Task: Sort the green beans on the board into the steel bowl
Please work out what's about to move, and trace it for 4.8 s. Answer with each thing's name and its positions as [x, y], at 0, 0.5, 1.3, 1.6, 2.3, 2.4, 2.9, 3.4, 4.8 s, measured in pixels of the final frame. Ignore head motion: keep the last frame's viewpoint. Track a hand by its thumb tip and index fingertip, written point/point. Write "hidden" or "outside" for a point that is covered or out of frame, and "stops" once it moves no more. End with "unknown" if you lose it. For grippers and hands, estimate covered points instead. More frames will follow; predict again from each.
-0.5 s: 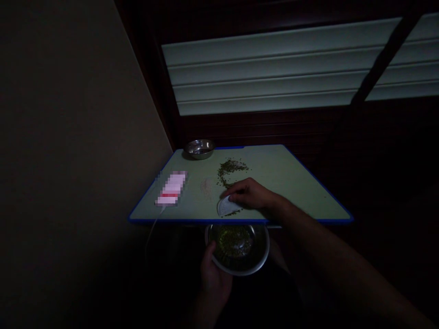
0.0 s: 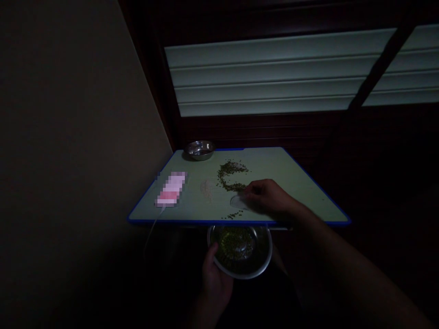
small clear plastic scraper: [238, 201] [229, 212] [251, 196] [255, 188] [251, 186] stops
right hand: [245, 197]/[244, 197] [236, 208]/[237, 209] [259, 191]/[261, 193] [259, 184]/[260, 185] [253, 183]/[256, 185] [254, 182]/[256, 184] [249, 183]/[251, 185] [250, 185]/[253, 187] [252, 183]/[255, 186]

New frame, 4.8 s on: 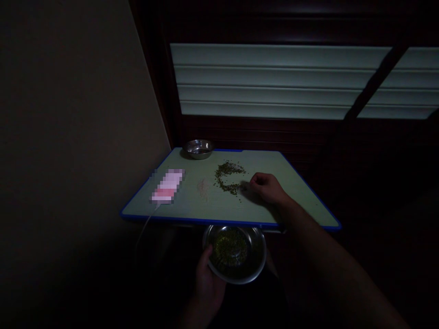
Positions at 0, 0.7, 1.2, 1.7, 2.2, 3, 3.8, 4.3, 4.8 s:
small clear plastic scraper: [245, 188] [243, 190] [241, 189] [242, 190] [240, 191] [241, 189] [239, 189] [238, 190] [231, 192]
right hand: [249, 185]/[252, 187] [246, 187]/[250, 189] [245, 186]/[247, 188] [244, 187]/[247, 189] [243, 188]/[245, 189] [244, 185]/[247, 188] [243, 186]/[244, 188] [242, 187]/[243, 188] [237, 190]/[236, 189]

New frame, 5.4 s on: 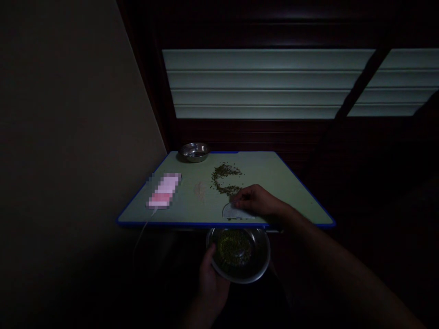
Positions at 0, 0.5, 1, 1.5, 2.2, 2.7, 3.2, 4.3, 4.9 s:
small clear plastic scraper: [230, 210] [232, 217] [240, 185] [235, 187] [236, 189] [240, 189] [240, 190] [241, 195] [241, 191]
right hand: [234, 207]/[233, 206] [235, 217]/[237, 215] [243, 181]/[247, 182] [238, 185]/[238, 186] [239, 186]/[242, 187] [242, 189]/[246, 189] [243, 190]/[245, 190] [244, 195]/[247, 194] [245, 191]/[248, 191]

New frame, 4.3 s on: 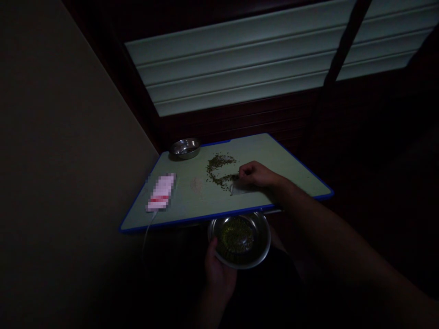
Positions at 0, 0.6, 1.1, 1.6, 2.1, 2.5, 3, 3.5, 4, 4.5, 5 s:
small clear plastic scraper: [237, 183] [237, 179] [235, 181] [236, 179] [234, 181] [233, 182] [232, 182] [232, 181] [229, 182] [227, 187] [226, 192]
right hand: [240, 182]/[243, 181] [240, 178]/[244, 178] [239, 180]/[241, 180] [239, 177]/[243, 177] [237, 179]/[239, 179] [236, 181]/[238, 181] [235, 182]/[238, 181] [235, 179]/[238, 180] [233, 181]/[236, 181] [233, 184]/[233, 184] [230, 188]/[230, 186]

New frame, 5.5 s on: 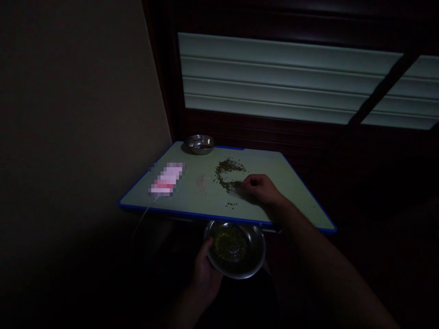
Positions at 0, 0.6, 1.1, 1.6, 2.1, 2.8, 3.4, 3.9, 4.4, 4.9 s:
small clear plastic scraper: [237, 188] [237, 187] [235, 187] [233, 188] [232, 189] [235, 189] [228, 195] [231, 205] [231, 210] [237, 184]
right hand: [240, 187]/[244, 189] [240, 184]/[244, 187] [238, 185]/[240, 187] [238, 185]/[238, 186] [237, 187]/[237, 187] [238, 187]/[240, 188] [231, 193]/[231, 192] [234, 201]/[233, 202] [237, 209]/[241, 211] [241, 186]/[244, 186]

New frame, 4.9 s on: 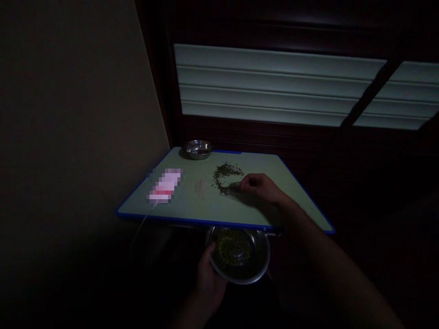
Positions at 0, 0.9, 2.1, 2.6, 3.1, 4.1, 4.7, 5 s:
small clear plastic scraper: [235, 188] [233, 193] [239, 194] [238, 194] [238, 193] [234, 195] stops
right hand: [239, 191]/[242, 190] [241, 195]/[240, 194] [246, 197]/[248, 196] [244, 195]/[246, 194] [243, 196]/[245, 195] [241, 196]/[242, 195] stops

